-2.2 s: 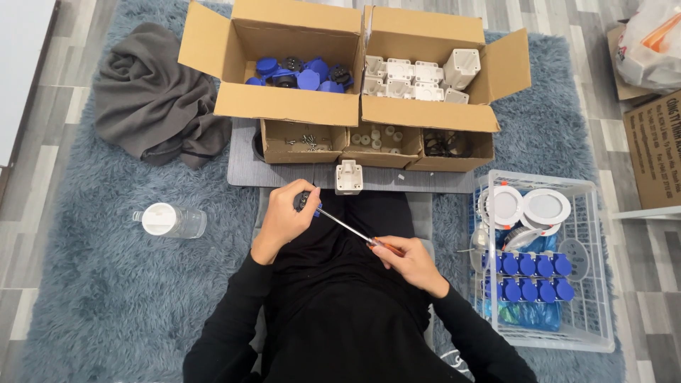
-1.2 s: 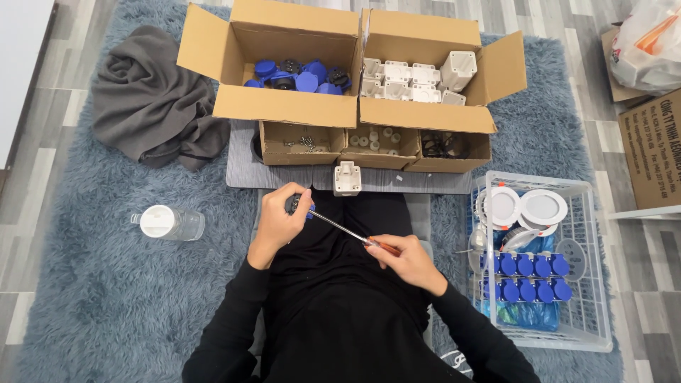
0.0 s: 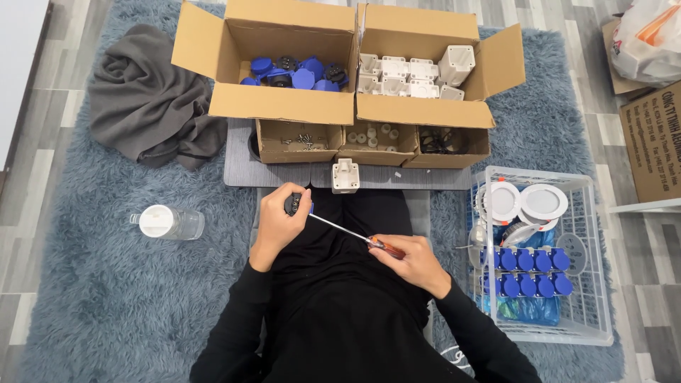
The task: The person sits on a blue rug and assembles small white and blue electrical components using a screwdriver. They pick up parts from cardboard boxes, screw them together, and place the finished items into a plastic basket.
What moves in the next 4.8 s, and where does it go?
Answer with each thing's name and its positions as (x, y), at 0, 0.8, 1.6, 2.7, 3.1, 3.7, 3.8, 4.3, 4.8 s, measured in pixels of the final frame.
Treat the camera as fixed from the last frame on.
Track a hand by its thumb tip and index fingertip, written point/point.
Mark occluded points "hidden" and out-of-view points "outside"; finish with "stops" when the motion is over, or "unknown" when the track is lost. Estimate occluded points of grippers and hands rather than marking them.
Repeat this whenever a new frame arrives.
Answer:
blue and black flip-lid socket: (297, 203) (298, 201) (317, 212) (339, 227) (340, 227) (340, 234) (340, 231) (339, 224) (340, 221)
left hand: (309, 190)/(308, 202) (308, 187)/(310, 201) (340, 228)/(329, 203) (333, 206)/(350, 220) (333, 205)/(350, 228) (334, 211)/(352, 238) (332, 209)/(351, 230) (332, 209)/(349, 221) (329, 207)/(347, 207)
right hand: (374, 251)/(373, 239) (368, 251)/(362, 244) (365, 250)/(366, 241) (327, 242)/(334, 207) (349, 230)/(338, 211) (360, 209)/(347, 226) (344, 235)/(339, 212) (332, 239)/(338, 204) (335, 232)/(342, 201)

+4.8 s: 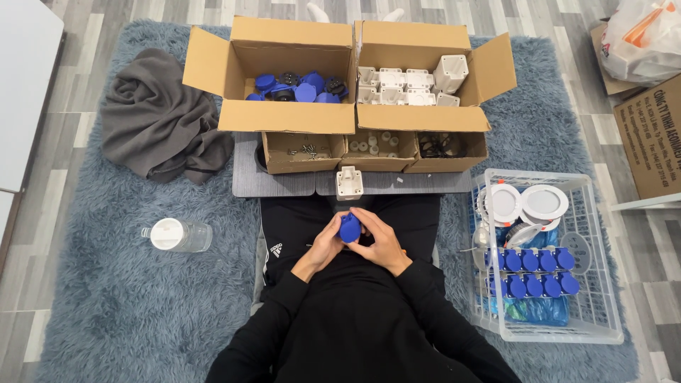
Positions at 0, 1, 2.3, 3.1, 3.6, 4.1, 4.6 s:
blue and black flip-lid socket: (349, 228) (354, 233) (350, 219) (333, 133) (323, 83) stops
white square socket housing: (349, 183) (349, 183) (349, 183) (349, 183) (352, 185) (354, 189) (363, 193)
tiny white plastic piece: (399, 180) (399, 180) (399, 180) (399, 180) (393, 184) (387, 189) (381, 193)
left hand: (338, 215)/(355, 213) (346, 216)/(363, 222) (344, 203)/(361, 200) unknown
right hand: (345, 239)/(350, 208) (350, 247)/(354, 214) (355, 242)/(354, 224) (359, 234)/(354, 225) (390, 192)/(399, 175) (395, 196)/(388, 193) (386, 193)/(383, 189)

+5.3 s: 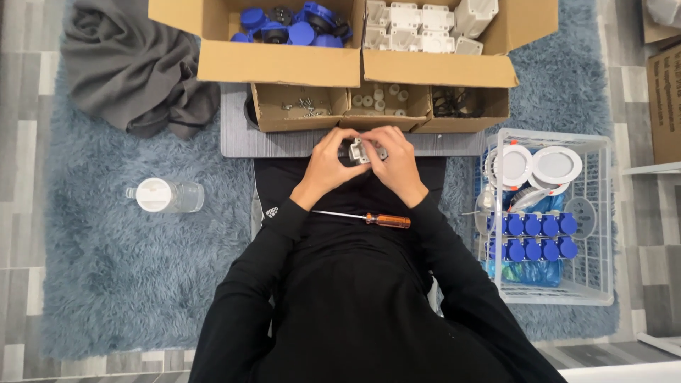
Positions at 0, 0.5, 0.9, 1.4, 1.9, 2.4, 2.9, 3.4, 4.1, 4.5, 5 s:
left hand: (370, 166)/(359, 137) (371, 165)/(358, 136) (370, 165)/(358, 138) (372, 166)/(359, 139) (372, 165)/(359, 139) (370, 165)/(358, 138) (371, 165)/(358, 138) (371, 165)/(358, 139) (371, 176)/(373, 132) (370, 173)/(366, 133) (372, 170)/(364, 132)
right hand: (365, 141)/(362, 138) (363, 140)/(359, 135) (364, 142)/(359, 140) (366, 142)/(361, 139) (365, 142)/(360, 139) (365, 142)/(359, 139) (365, 142)/(360, 140) (363, 144)/(358, 143) (368, 152)/(363, 152) (372, 148)/(366, 143) (371, 140)/(366, 137)

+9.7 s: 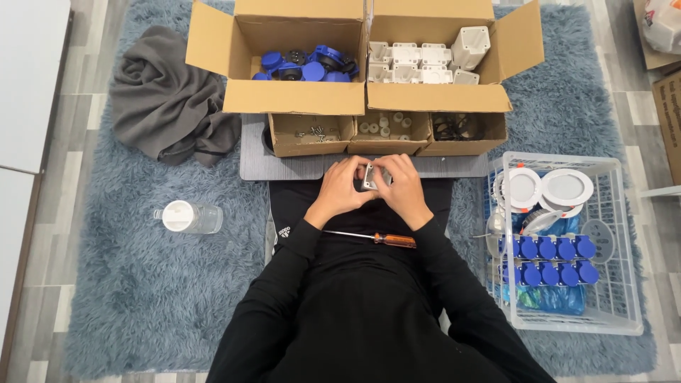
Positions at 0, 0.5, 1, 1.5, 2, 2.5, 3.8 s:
right hand: (378, 166)/(372, 165) (377, 166)/(372, 164) (376, 166)/(370, 164) (377, 167)/(372, 165) (392, 168)/(389, 164) (389, 169)/(384, 165) (387, 167)/(383, 161)

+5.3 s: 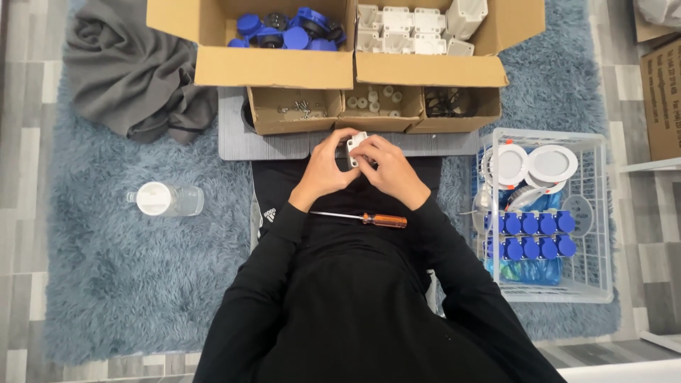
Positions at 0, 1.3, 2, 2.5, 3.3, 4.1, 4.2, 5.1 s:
right hand: (359, 157)/(354, 156) (360, 161)/(354, 161) (359, 160)/(354, 161) (359, 161)/(354, 161) (360, 161)/(354, 161) (361, 163)/(355, 163) (360, 163)/(355, 162) (381, 144)/(376, 141)

